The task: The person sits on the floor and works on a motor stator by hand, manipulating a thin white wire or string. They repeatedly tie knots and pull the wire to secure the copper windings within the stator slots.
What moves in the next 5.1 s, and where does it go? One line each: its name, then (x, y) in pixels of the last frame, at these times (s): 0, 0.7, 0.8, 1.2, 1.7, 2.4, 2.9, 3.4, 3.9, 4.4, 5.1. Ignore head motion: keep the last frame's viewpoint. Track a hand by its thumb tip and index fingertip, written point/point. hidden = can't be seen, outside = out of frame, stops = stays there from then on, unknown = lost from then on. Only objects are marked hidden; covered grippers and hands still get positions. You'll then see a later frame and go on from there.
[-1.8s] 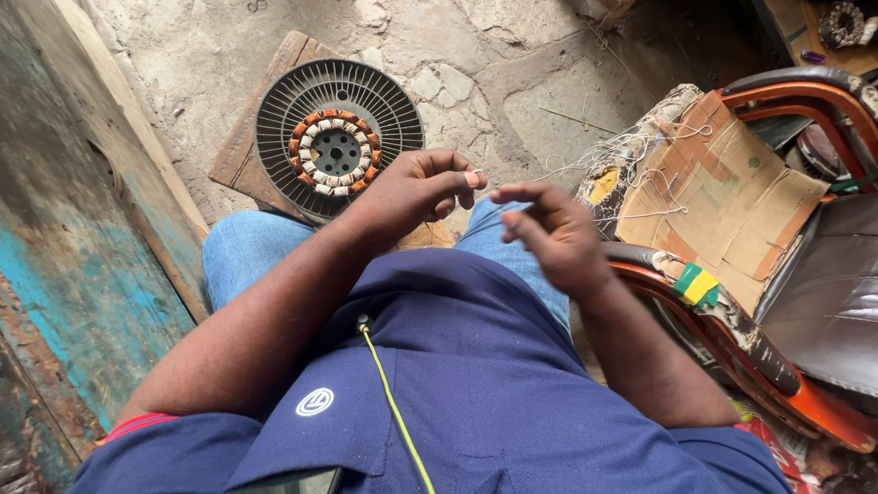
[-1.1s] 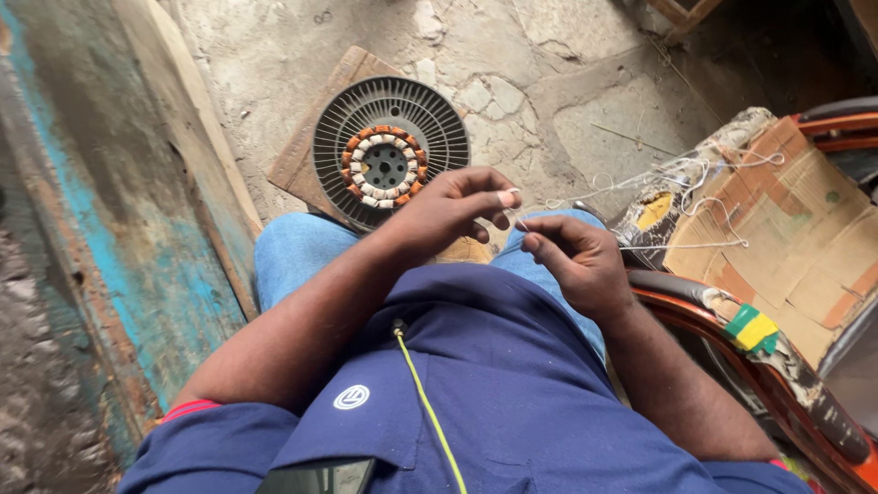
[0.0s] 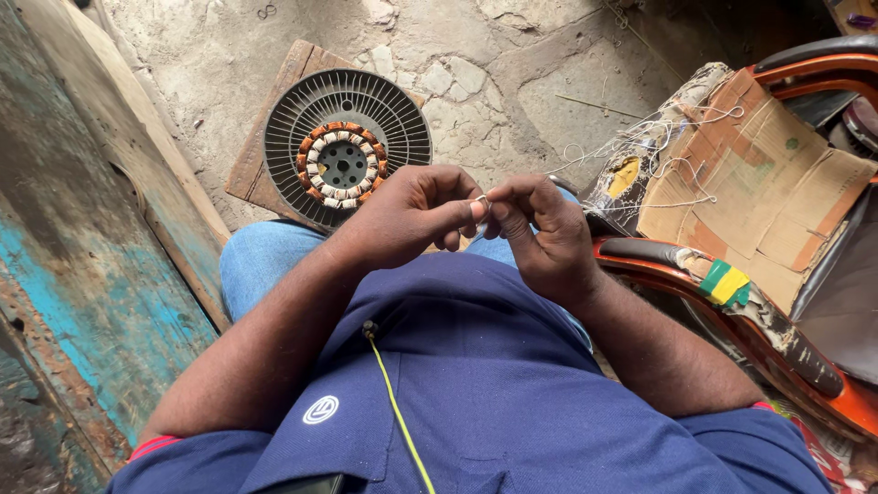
thin white string: (484, 200) (501, 189) (499, 185) (508, 175) (555, 152) (573, 210) (573, 182) (550, 189) (540, 199) (532, 208) (528, 206)
left hand: (482, 208)/(481, 216) (487, 203)/(485, 208) (482, 195)/(482, 200) (492, 195)/(491, 198) (552, 160)/(553, 160) (571, 165)/(566, 163) (563, 198)/(551, 184) (551, 217)/(547, 196) (527, 211)/(530, 193) (514, 228)/(524, 212) (511, 227)/(520, 211)
right hand: (493, 207)/(493, 194) (516, 199)/(533, 152) (516, 203)/(540, 153) (497, 217)/(505, 182) (558, 171)/(558, 153) (577, 161)/(580, 164) (597, 173)/(583, 172) (588, 182)/(562, 181) (561, 193)/(549, 193) (557, 200)/(546, 196) (554, 203)/(547, 191)

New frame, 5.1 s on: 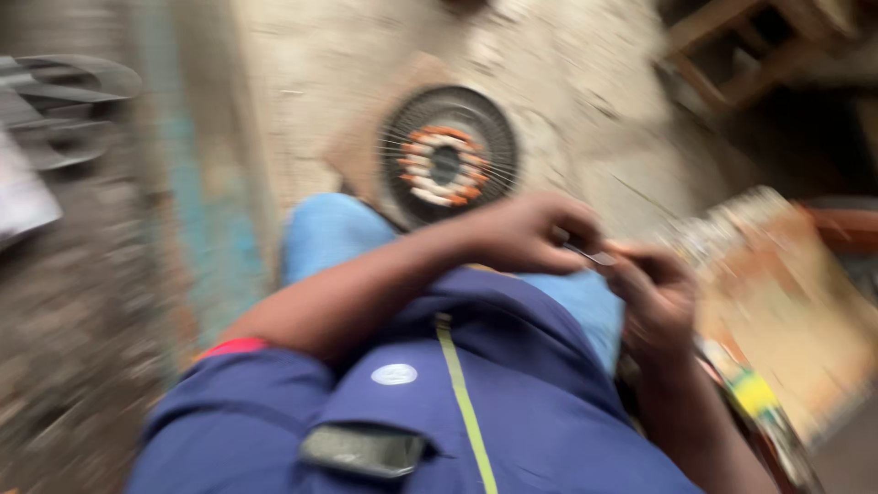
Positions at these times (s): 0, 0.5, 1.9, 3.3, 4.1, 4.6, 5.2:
thin white string: (598, 257) (572, 264) (571, 250) (599, 247) (592, 224) (593, 230) (586, 238)
left hand: (581, 269)/(592, 258) (559, 266)/(567, 272) (554, 250)/(566, 261) (588, 259)/(587, 255) (582, 227)/(580, 231) (580, 233)/(579, 232) (581, 246)/(583, 223)
right hand: (619, 263)/(617, 250) (589, 269)/(589, 258) (570, 264)/(579, 264) (604, 249)/(617, 242) (583, 253)/(594, 241) (576, 258)/(585, 244) (593, 242)/(586, 240)

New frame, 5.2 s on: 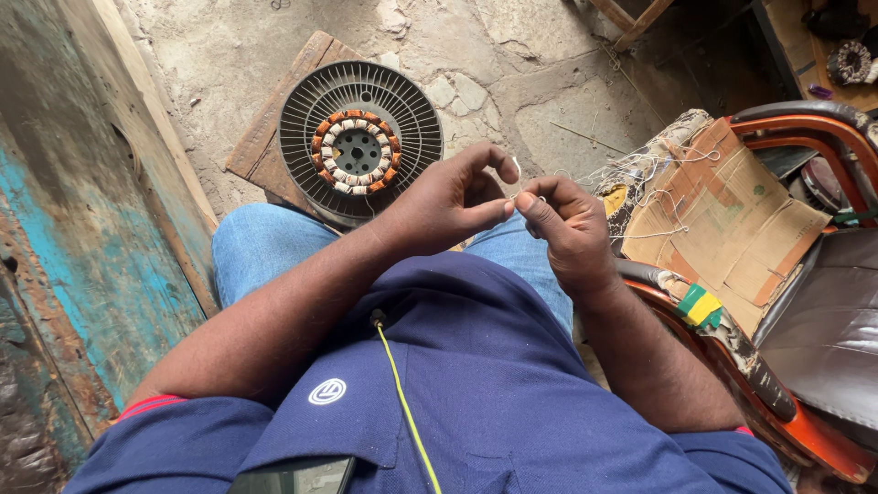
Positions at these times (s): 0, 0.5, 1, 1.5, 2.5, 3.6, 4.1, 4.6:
thin white string: (516, 196) (515, 199) (516, 203) (509, 216) (517, 206) (531, 204) stops
left hand: (511, 206)/(509, 181) (512, 206)/(518, 186) (507, 205)/(507, 207) (497, 229)/(505, 220) (504, 212)/(510, 212) (504, 196)/(506, 210) (512, 207)/(508, 212) (513, 214)/(503, 215)
right hand: (523, 198)/(517, 198) (523, 205)/(521, 207) (516, 210)/(523, 208) (520, 220)/(520, 213) (508, 220)/(524, 209) (555, 203)/(560, 200) (548, 197)/(556, 191) (538, 199)/(545, 194)

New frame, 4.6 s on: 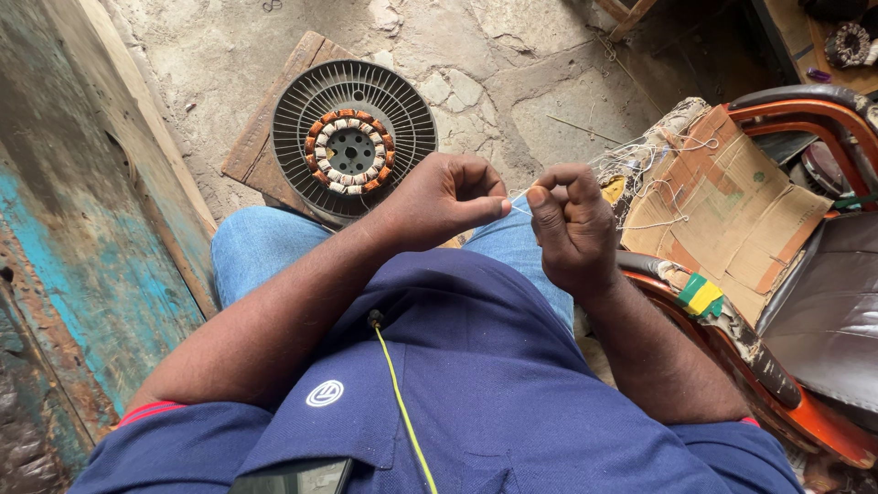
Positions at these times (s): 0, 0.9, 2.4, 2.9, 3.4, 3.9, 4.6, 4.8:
thin white string: (521, 199) (513, 186) (487, 183) (491, 194) (498, 182) (512, 178) (513, 186) (515, 186)
left hand: (508, 209)/(499, 210) (483, 179)/(480, 192) (477, 165)/(477, 180) (493, 170)/(490, 186) (495, 167)/(499, 185) (502, 174)/(510, 187) (503, 185)/(520, 183) (509, 185)/(518, 187)
right hand: (533, 193)/(541, 188) (529, 195)/(551, 164) (492, 210)/(495, 196) (502, 205)/(497, 188) (506, 194)/(506, 180) (514, 189)/(530, 169) (523, 185)/(529, 179) (514, 192)/(523, 181)

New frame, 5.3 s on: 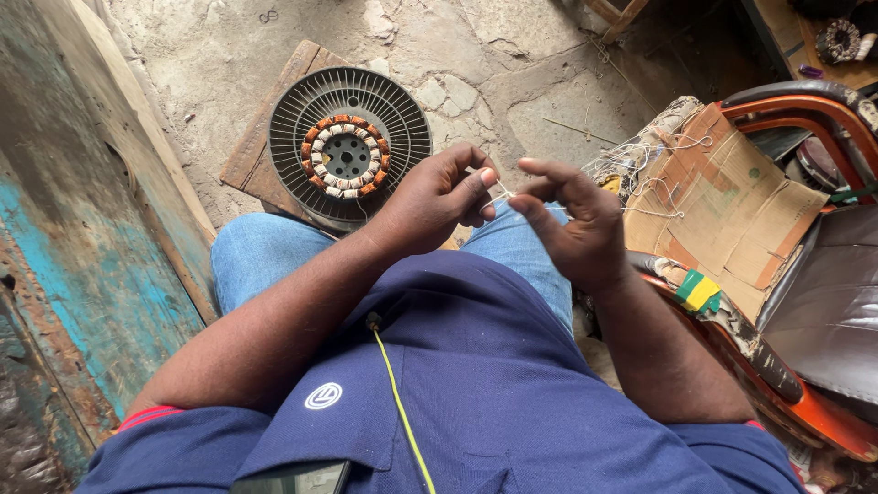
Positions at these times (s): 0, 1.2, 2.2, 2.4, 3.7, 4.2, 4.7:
thin white string: (502, 193) (536, 188) (514, 195) (510, 193) (517, 193) (524, 194) (500, 200)
left hand: (493, 174)/(496, 182) (494, 174)/(493, 181) (500, 181)/(502, 192) (501, 182)/(504, 192) (501, 212)/(495, 209) (489, 197)/(488, 203) (492, 201)/(488, 209)
right hand: (514, 206)/(524, 166) (503, 222)/(494, 186) (502, 215)/(499, 203) (503, 209)/(504, 203) (514, 204)/(518, 202) (555, 173)/(568, 145) (505, 210)/(511, 202)

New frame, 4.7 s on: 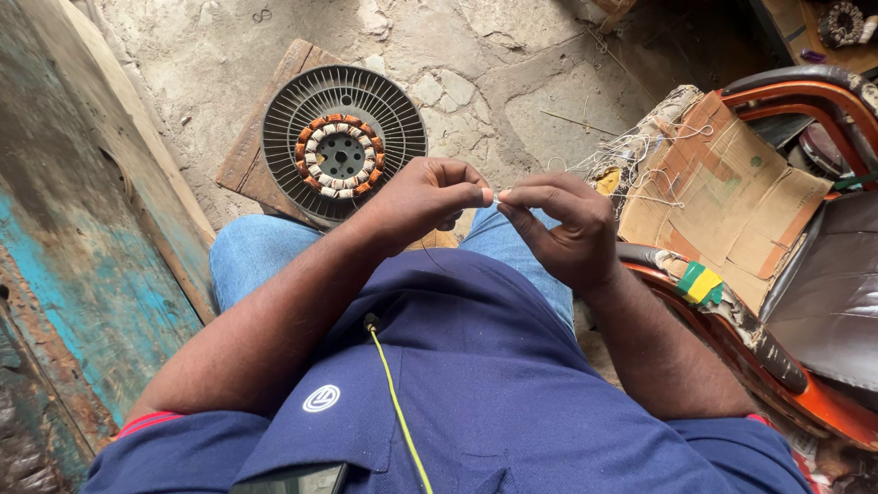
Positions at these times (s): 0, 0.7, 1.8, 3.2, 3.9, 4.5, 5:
right hand: (502, 207)/(507, 198) (521, 189)/(522, 182) (503, 193)/(506, 189) (522, 189)/(506, 197) (512, 198)/(505, 206) stops

